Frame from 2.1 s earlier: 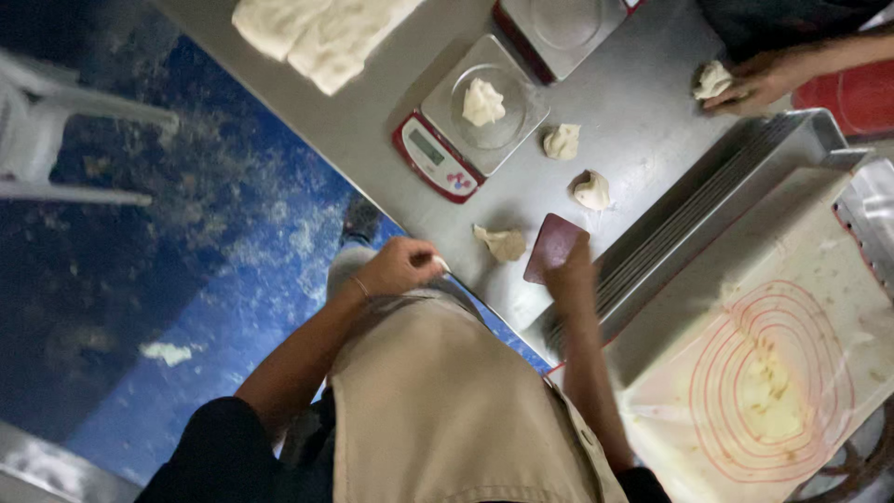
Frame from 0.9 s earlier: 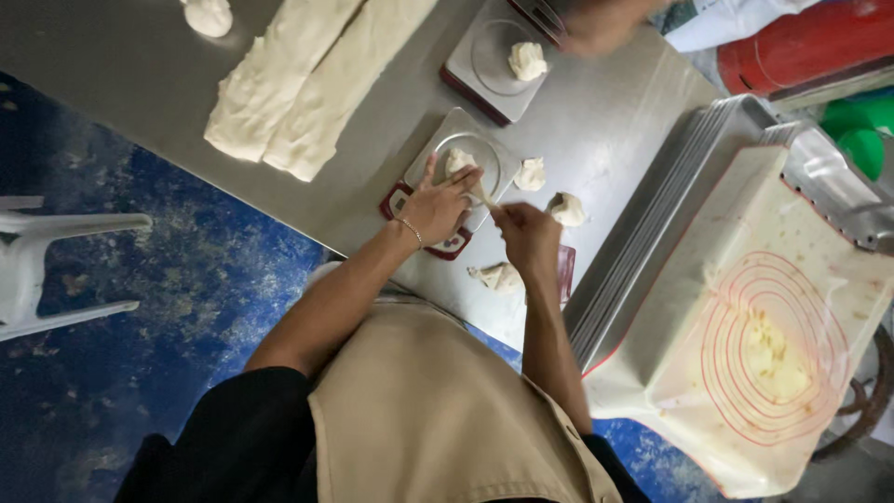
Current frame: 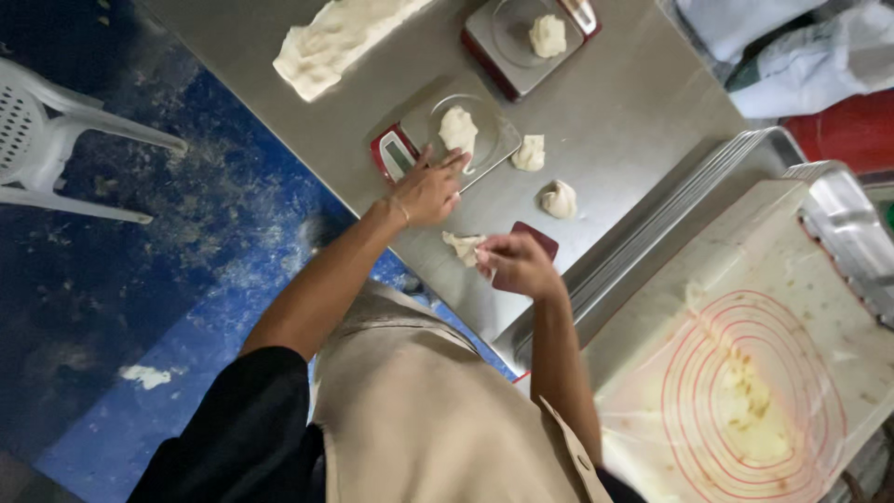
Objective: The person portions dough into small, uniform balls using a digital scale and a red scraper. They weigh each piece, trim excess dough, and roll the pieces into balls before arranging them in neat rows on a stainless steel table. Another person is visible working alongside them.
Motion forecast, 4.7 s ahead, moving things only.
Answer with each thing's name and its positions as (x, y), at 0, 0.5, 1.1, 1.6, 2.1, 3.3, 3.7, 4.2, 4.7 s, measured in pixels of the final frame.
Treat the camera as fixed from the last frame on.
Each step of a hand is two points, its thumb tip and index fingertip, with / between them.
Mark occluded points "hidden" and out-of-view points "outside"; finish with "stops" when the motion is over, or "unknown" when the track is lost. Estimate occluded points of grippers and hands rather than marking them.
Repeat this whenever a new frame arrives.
dough scrap: (467, 249) (462, 207) stops
small pinch of dough: hidden (468, 248) (453, 217) hidden hidden hidden hidden hidden (318, 168)
dough ball: (458, 130) (458, 130) (458, 130) (458, 130) (575, 188) outside stops
dough ball: (559, 198) (559, 198) (559, 198) (559, 198) (559, 198) (559, 198) (559, 198) (514, 4) (438, 34)
left hand: (456, 200)/(450, 195) (466, 256)/(465, 239) (457, 229)/(462, 218) (497, 230)/(511, 205) (417, 109)/(405, 129) (251, 99)/(265, 93) (334, 8)/(321, 20) (336, 189)/(331, 197) (320, 173)/(324, 171)
right hand: (485, 247)/(478, 251) (477, 247)/(469, 246) (505, 240)/(499, 239) (536, 232)/(509, 221) (598, 210)/(592, 202) (429, 97)/(436, 90) (539, 132)/(551, 125) (500, 64)/(521, 45) (402, 112)/(428, 103)

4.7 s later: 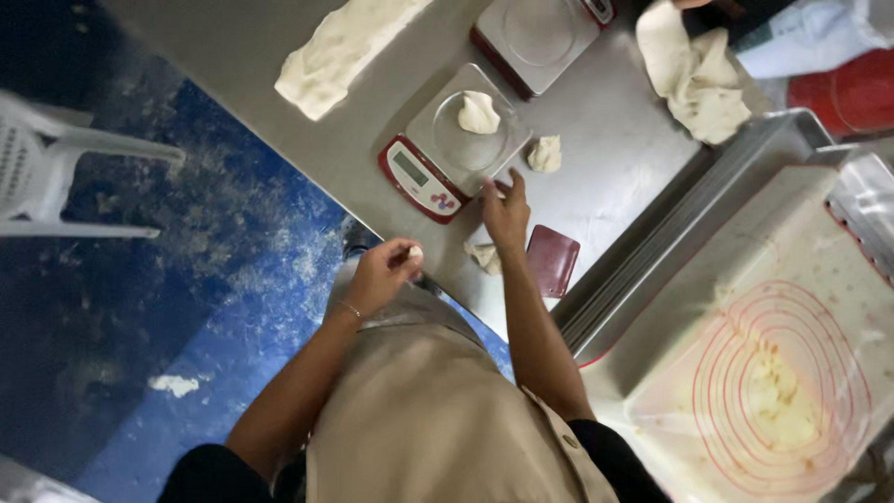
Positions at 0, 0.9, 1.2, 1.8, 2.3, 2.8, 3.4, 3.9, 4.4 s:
small pinch of dough: (415, 251) (451, 231) (462, 225) (381, 187) (401, 200) (423, 214) hidden hidden hidden
dough ball: (545, 154) (545, 154) (545, 154) (545, 154) (545, 154) (587, 171) (533, 83) stops
left hand: (419, 257)/(420, 253) (462, 239)/(462, 248) (465, 223)/(462, 229) (376, 185)/(390, 196) (388, 186)/(392, 197) (436, 212)/(435, 223) (472, 255)/(470, 264) (462, 272)/(459, 283) (348, 132)/(355, 145)
right hand: (489, 184)/(511, 171) (463, 249)/(469, 237) (490, 209)/(511, 181) outside (520, 153)/(518, 128) (586, 178)/(590, 150) (504, 254)/(505, 208) (495, 273)/(488, 265) (512, 151)/(511, 150)

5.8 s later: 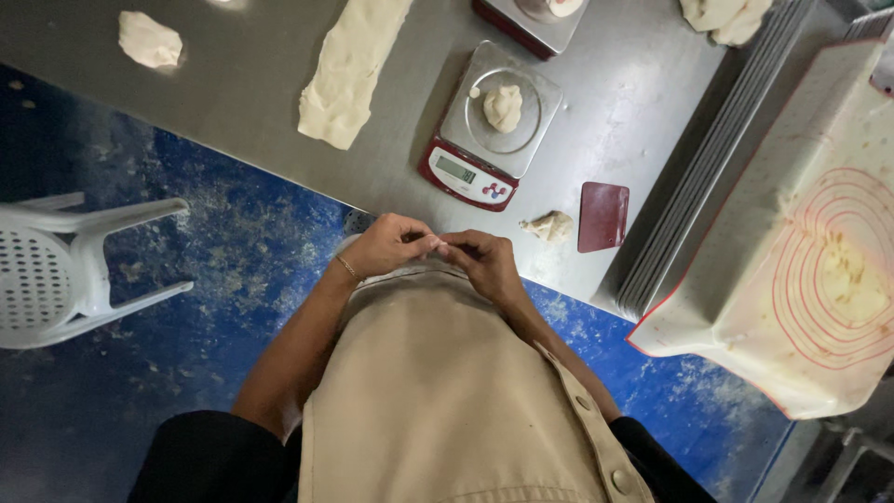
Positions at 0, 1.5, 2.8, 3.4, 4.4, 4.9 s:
red dough scraper: (602, 217) (602, 217) (602, 217) (663, 173) (690, 176) (690, 176)
red and silver digital scale: (493, 126) (493, 126) (519, 117) outside stops
dough scrap: (549, 225) (549, 225) (549, 225) (549, 225) (659, 186) (625, 173)
dough ball: (503, 108) (540, 112) hidden (658, 200) (679, 294) (514, 176)
left hand: (435, 241)/(437, 249) (392, 171)/(388, 169) (478, 126)/(472, 121) (554, 197)/(562, 164) (637, 220)/(665, 172) (505, 140)/(516, 114)
right hand: (443, 249)/(441, 242) (534, 123)/(541, 96) (548, 143)/(560, 147) (689, 180)/(669, 179) (698, 271)/(689, 260) (520, 164)/(516, 140)

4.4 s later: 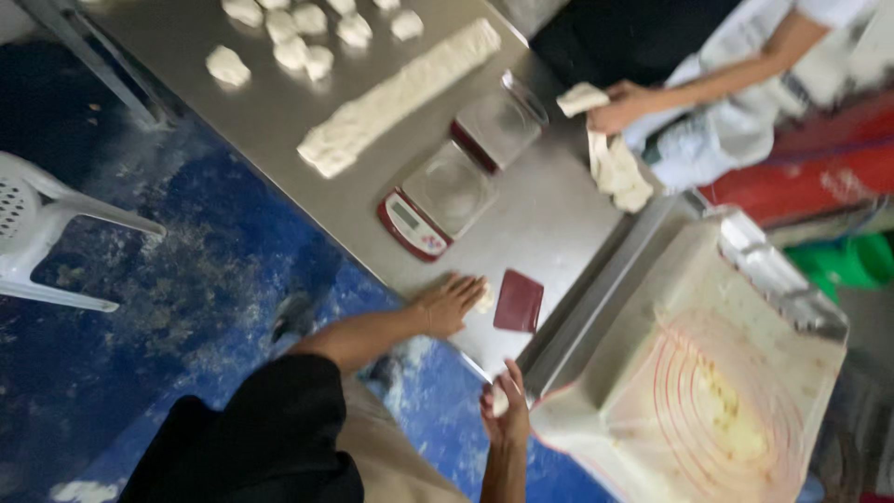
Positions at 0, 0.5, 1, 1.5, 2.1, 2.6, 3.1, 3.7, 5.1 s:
dough scrap: (482, 298) (408, 252) stops
dough ball: (228, 66) (228, 66) (228, 66) (228, 66) (228, 66) outside outside outside hidden
dough ball: (499, 401) (344, 254) (261, 144) (212, 5) outside outside outside outside hidden
dough ball: hidden (169, 11) (169, 11) (121, 5) outside outside outside outside hidden
left hand: (465, 325)/(483, 284) (326, 215)/(349, 205) (217, 73)/(203, 38) (145, 17)/outside (111, 18)/outside (118, 39)/outside outside outside (149, 10)/outside
right hand: (509, 375)/(505, 366) (333, 233)/(345, 224) (245, 117)/(251, 115) outside (166, 65)/(174, 15) outside outside (158, 14)/outside outside

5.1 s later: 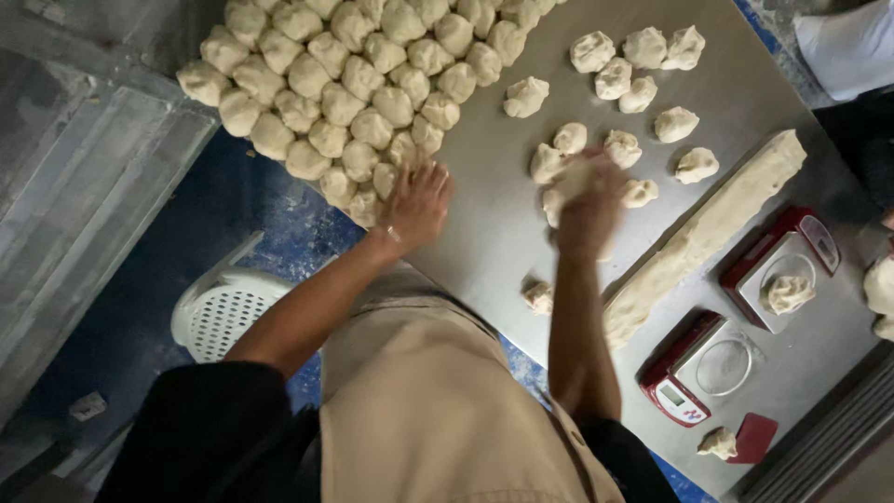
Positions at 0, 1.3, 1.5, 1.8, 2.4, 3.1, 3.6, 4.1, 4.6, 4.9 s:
dough ball: (525, 96) (460, 148) (453, 147) hidden hidden hidden hidden hidden hidden hidden
dough ball: (548, 162) (548, 162) (548, 162) (562, 169) (607, 219) (519, 283) (504, 276) (439, 313) (406, 315) (430, 241)
dough ball: (570, 138) (570, 138) (570, 138) (570, 138) (599, 221) (622, 283) (704, 313) (549, 276) (722, 147) (658, 136)
left hand: (446, 203)/(452, 174) (446, 194)/(452, 161) (462, 170)/(465, 142) (458, 181)/(467, 156) (535, 237)/(532, 228) (484, 248)/(497, 255) (473, 251)/(487, 249) (417, 294)/(414, 296) (394, 320)/(388, 304) (409, 258)/(402, 241)
right hand: (593, 169)/(601, 149) (472, 198)/(478, 186) (503, 202)/(529, 180) (544, 192)/(547, 174) (593, 204)/(570, 178) (632, 278)/(623, 273) (743, 323)/(717, 289) (585, 255)/(573, 251) (654, 164)/(692, 143) (512, 212)/(525, 187)

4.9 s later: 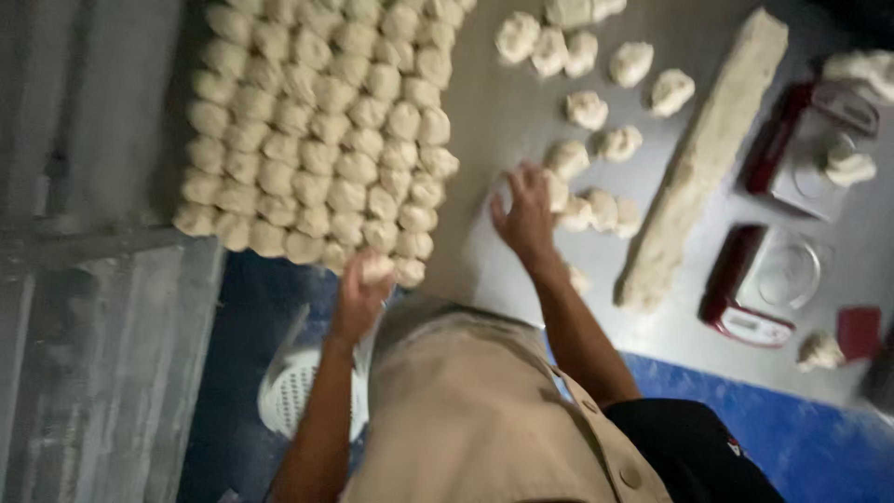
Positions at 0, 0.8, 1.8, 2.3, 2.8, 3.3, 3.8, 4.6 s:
dough ball: (377, 270) (451, 146) hidden hidden hidden hidden hidden hidden
dough ball: (613, 97) (470, 108) hidden hidden hidden hidden hidden hidden
dough ball: (517, 38) (517, 38) (517, 38) (689, 25) hidden hidden hidden hidden
dough ball: (549, 50) (549, 50) (549, 50) (549, 50) (579, 72) (526, 58) hidden hidden
dough ball: (580, 52) (580, 52) (580, 52) (580, 52) (580, 52) (580, 52) (660, 74) hidden
dough ball: outside outside outside outside outside outside outside (641, 71)
left hand: (393, 280)/(384, 263) (469, 180)/(470, 152) (475, 150)/(484, 107) (504, 156)/(511, 130) (504, 93)/(511, 60) (511, 132)/(517, 108) (520, 109)/(521, 86) (558, 87)/(553, 84)
right hand: (494, 208)/(501, 180) (588, 225)/(600, 211) (530, 129)/(545, 83) (655, 78)/(683, 49) (575, 104)/(563, 79) (579, 104)/(600, 84) (624, 108)/(638, 90) (632, 100)/(623, 75)

